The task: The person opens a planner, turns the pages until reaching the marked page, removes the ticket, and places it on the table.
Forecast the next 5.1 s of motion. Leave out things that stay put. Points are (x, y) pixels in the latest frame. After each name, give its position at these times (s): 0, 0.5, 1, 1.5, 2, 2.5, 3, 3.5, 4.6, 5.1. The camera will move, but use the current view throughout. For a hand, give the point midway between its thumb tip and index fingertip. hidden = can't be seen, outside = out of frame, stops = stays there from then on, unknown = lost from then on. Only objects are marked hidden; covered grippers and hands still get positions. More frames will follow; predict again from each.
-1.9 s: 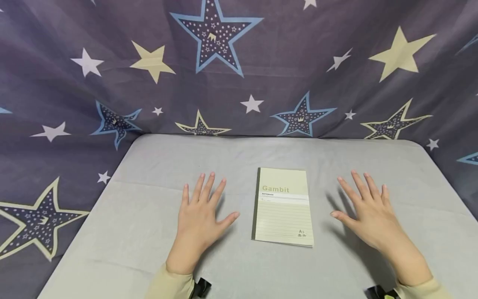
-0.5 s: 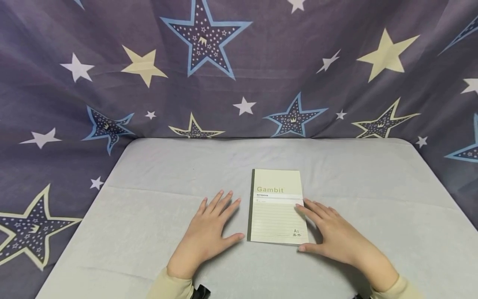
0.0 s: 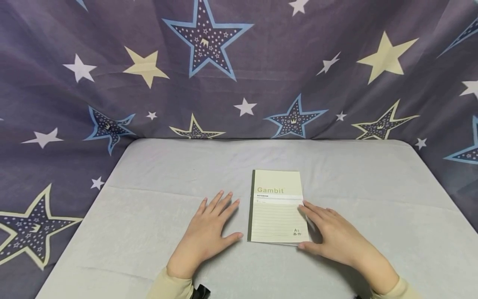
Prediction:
pale green lined notebook: (278, 207) (276, 205) (272, 204) (254, 202) (252, 202) stops
left hand: (236, 216) (228, 210) (210, 200) (196, 190) (205, 205) (202, 213) (202, 214) unknown
right hand: (294, 224) (290, 216) (258, 204) (237, 213) (240, 221) (271, 219) (292, 225) (292, 222) (255, 206) (238, 215)

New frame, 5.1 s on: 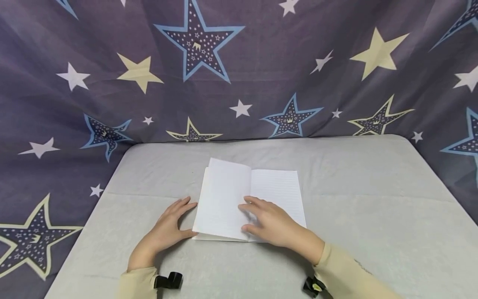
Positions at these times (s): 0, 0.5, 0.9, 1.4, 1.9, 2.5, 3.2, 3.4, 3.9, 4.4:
left hand: (193, 216) (189, 202) (208, 215) (204, 217) (202, 217) (202, 217) (197, 220) (193, 220) (197, 210) (203, 217)
right hand: (237, 216) (238, 222) (249, 223) (289, 224) (290, 224) (289, 204) (232, 212) (230, 216) (232, 221) (263, 218)

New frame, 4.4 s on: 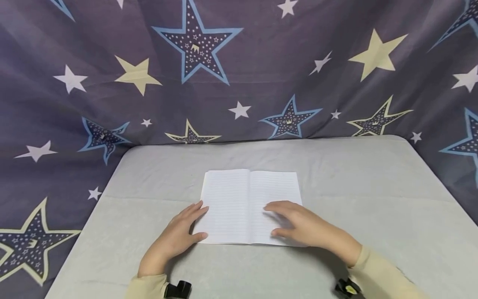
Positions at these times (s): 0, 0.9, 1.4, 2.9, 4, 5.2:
right hand: (263, 220) (291, 225) (291, 226) (249, 210) (251, 220) (289, 220)

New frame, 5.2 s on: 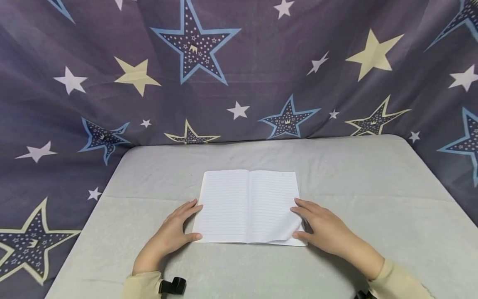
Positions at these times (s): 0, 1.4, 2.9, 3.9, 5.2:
left hand: (197, 219) (192, 222) (204, 214) (211, 222) (205, 218)
right hand: (288, 219) (233, 224) (269, 223) (293, 222) (247, 206)

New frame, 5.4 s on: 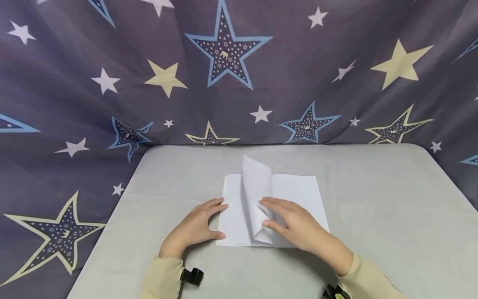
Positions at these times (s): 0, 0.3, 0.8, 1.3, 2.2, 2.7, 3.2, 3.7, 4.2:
left hand: (222, 219) (219, 220) (213, 207) (224, 220) unknown
right hand: (257, 211) (248, 219) (251, 229) (257, 229) (312, 224) (312, 228) (313, 215) (294, 204) (259, 219)

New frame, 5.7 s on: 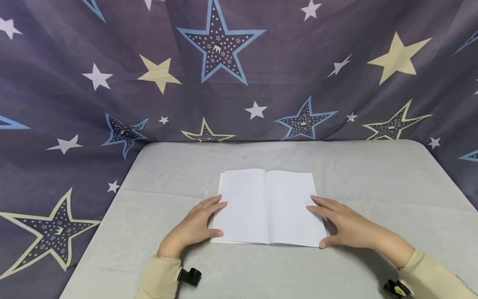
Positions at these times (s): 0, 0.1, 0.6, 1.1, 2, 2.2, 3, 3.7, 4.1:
right hand: (307, 225) (307, 225) (305, 219) (297, 201) (264, 231) (263, 231) (304, 224) (305, 214) (296, 206)

